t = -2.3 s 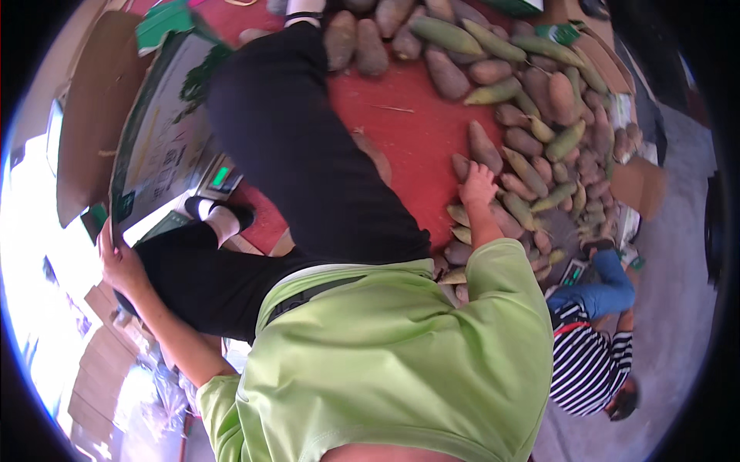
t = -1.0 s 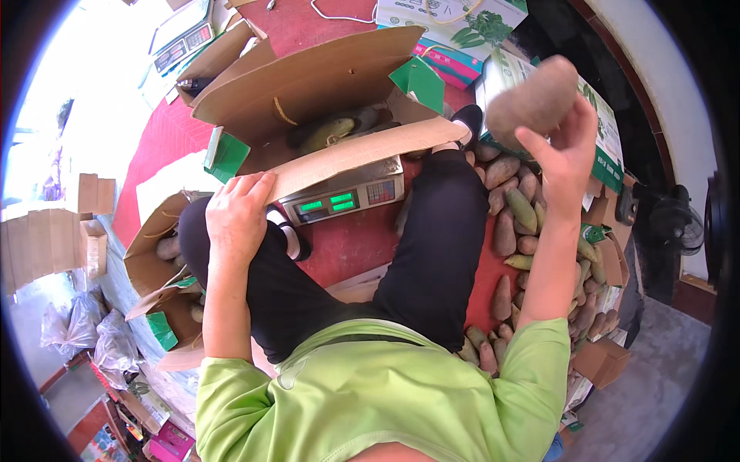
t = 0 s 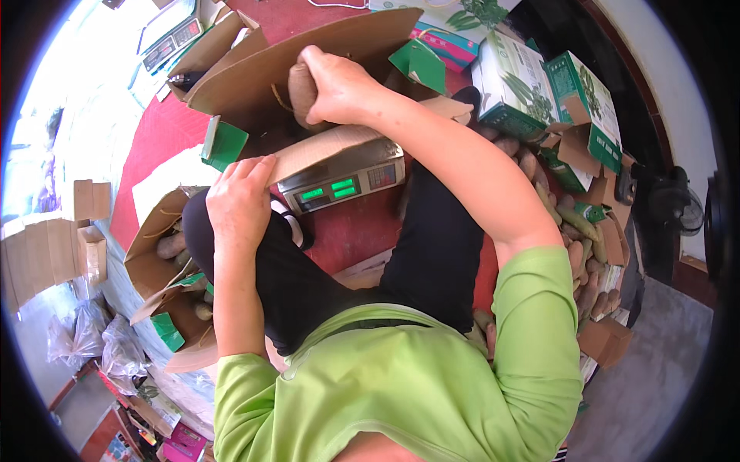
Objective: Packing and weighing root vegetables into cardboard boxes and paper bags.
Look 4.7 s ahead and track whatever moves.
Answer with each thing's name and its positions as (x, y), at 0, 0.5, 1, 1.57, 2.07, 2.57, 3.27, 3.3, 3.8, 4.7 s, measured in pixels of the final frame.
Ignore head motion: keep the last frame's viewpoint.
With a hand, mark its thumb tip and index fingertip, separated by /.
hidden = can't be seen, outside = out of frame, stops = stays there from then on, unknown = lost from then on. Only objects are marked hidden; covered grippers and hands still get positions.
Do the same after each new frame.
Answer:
large green and white carton with open lid: (318, 102) (327, 117) (330, 102) (319, 96) (312, 107) (320, 131) (326, 119) (324, 118) (327, 108) (328, 127)
green radish: (466, 323) (466, 323) (466, 323) (472, 329) (460, 329) (467, 320) (477, 306) (479, 301) (530, 179) hidden
left hand: (261, 180)/(272, 158) (248, 174)/(262, 149) (253, 159)/(255, 146) (240, 153)/(235, 141) (251, 152)/(249, 132) (253, 151)/(250, 128) (274, 160)/(268, 141) (275, 162)/(270, 145) (284, 163)/(276, 155) (276, 156)/(268, 144)
right hand: (310, 114)/(304, 64) (478, 85)/(474, 68) (465, 291)/(467, 288) (453, 333)/(458, 332) (451, 323)/(457, 311) (453, 331)/(454, 318) (472, 306)/(483, 296) (473, 302)/(485, 292) (542, 192)/(561, 178) (493, 128)/(496, 112)

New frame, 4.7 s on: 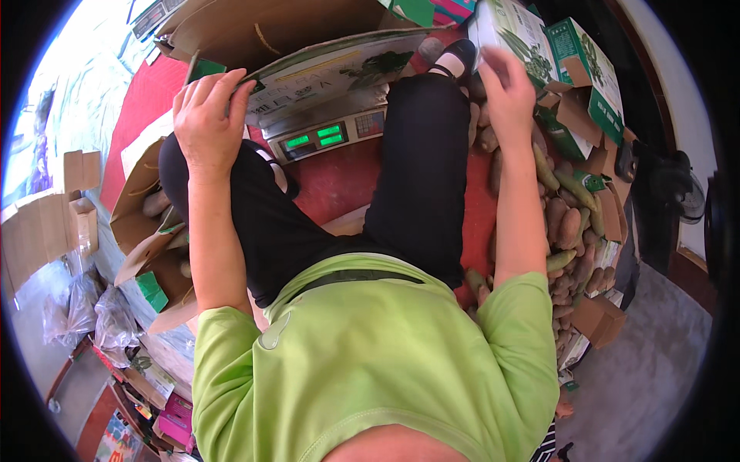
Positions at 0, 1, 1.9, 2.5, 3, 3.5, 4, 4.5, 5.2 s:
large green and white carton with open lid: (310, 64) (319, 37) (306, 57) (315, 64) (304, 64) (312, 50) (295, 48) (306, 48) (292, 53)
long reddish radish: hidden (486, 306) (478, 298) (474, 300) (454, 251) (506, 130) outside (271, 58) (271, 58)
left hand: (250, 84)/(243, 72) (222, 72)/(218, 59) (224, 78)/(219, 60) (237, 77)/(224, 60) (256, 69)/(248, 54) (251, 94)/(244, 93) (253, 93)/(241, 93) (239, 91)/(232, 84) (242, 87)/(236, 80)
right hand: (483, 65)/(486, 50) (416, 262)/(418, 259) (491, 294)/(477, 292) (477, 288)/(470, 287) (462, 220)/(457, 222) (496, 156)/(505, 137) outside (449, 15)/(449, 10) (439, 9)/(434, 4)

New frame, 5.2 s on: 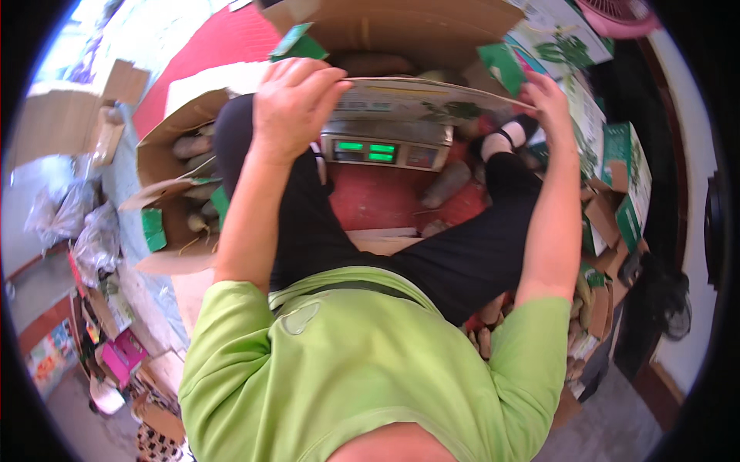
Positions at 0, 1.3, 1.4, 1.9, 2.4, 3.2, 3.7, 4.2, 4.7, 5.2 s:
green and white carton with green flaps: (179, 225) (190, 224) (192, 224) (192, 224) (201, 240) (196, 262) (201, 262) (216, 307) (212, 317) (205, 304)
left hand: (344, 83)/(341, 74) (258, 215)/(257, 212) (260, 219)/(259, 211) (261, 216)/(253, 206) (256, 256)/(255, 253) (229, 333)/(226, 340) (173, 303)/(169, 307) (208, 353)/(209, 358) (198, 355)/(197, 362) (184, 213)/(167, 189)

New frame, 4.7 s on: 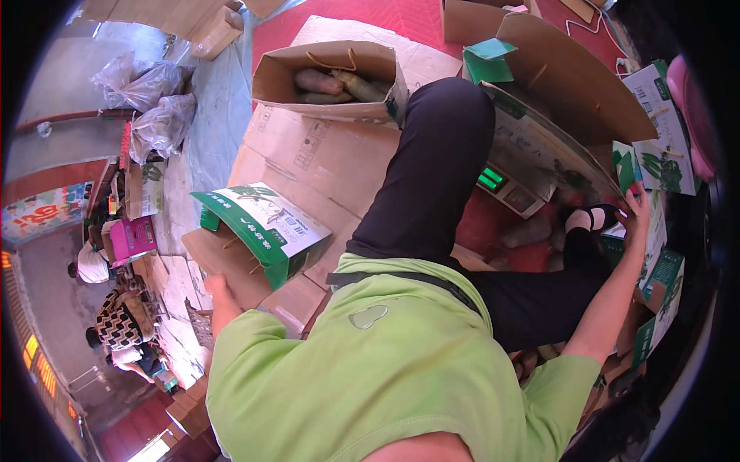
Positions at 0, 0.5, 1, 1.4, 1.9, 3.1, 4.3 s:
large green and white carton with open lid: (550, 118) (558, 122) (563, 126) (561, 123) (554, 119) (567, 118) (567, 118)
green and white carton with green flaps: (259, 240) (287, 230) stops
open-top carton with rope handles: (328, 84) (328, 84) (343, 80) (330, 112) (291, 179) (279, 160) (279, 160)
left hand: (225, 266)/(220, 272) (299, 136)/(295, 106) (328, 117)/(329, 115) (302, 148)/(310, 147) (271, 208)/(275, 206) (510, 43)/(512, 50) (510, 29)/(503, 39)
right hand: (634, 192)/(639, 183) (637, 197)/(640, 190) (634, 199)/(633, 195) (632, 207)/(635, 195) (630, 199)/(631, 186) (674, 235)/(674, 221) (503, 290)/(503, 288)

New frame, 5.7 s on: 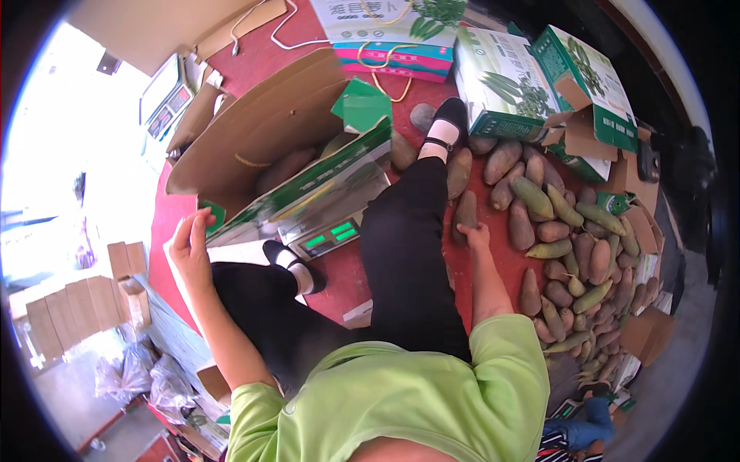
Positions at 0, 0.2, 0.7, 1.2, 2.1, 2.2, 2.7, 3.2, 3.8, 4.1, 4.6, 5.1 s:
tapered brownish radish: (465, 216) (464, 237) (492, 163) (287, 131) hidden hidden hidden hidden hidden hidden hidden hidden
large round brownish radish: (442, 281) (442, 281) (442, 281) (442, 281) (442, 281) (442, 281) (442, 281) (441, 275) (453, 268) (444, 272) hidden hidden
left hand: (198, 218)/(204, 213) (203, 220)/(208, 214) (217, 226)/(223, 224) (214, 219)/(220, 215) (182, 220)/(192, 212) (177, 220)/(187, 211) (174, 215)/(185, 207) (173, 216)/(184, 207) (178, 212)/(190, 203) (170, 218)/(182, 209) (153, 221)/(160, 209) (178, 209)/(185, 209)
right hand: (459, 224)/(473, 220) (461, 245)/(467, 243) (500, 190)/(506, 165) (298, 143)/(295, 98) (477, 219)/(478, 209) (477, 245)/(479, 236) (450, 282)/(457, 273) (438, 270)/(449, 259) (442, 268)/(450, 258) (440, 266)/(446, 254) (463, 194)/(462, 186) (380, 78)/(386, 72)

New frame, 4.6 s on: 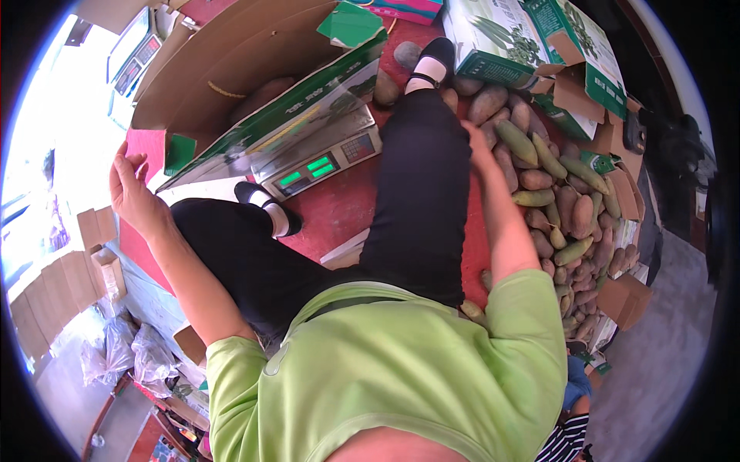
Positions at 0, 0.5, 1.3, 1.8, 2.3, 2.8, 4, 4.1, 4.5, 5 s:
large green and white carton with open lid: (266, 102) (266, 102) (247, 96) (247, 91) (183, 140) (157, 262) (158, 276) stops
left hand: (118, 158)/(126, 144) (145, 145)/(153, 148) (162, 150)/(179, 155) (166, 154)/(184, 152) (143, 209)/(159, 196) (133, 311)/(145, 297) (118, 275)/(117, 267) (113, 230)/(113, 216) (262, 155)/(259, 136) (271, 150)/(269, 134)
right hand: (450, 131)/(448, 124) (376, 2)/outside (368, 23)/(369, 30) (361, 18)/(364, 28) (249, 35)/(255, 40) (161, 187)/(172, 173) (350, 100)/(350, 81) (351, 95)/(352, 76) (439, 23)/(437, 17) (576, 55)/(579, 64)

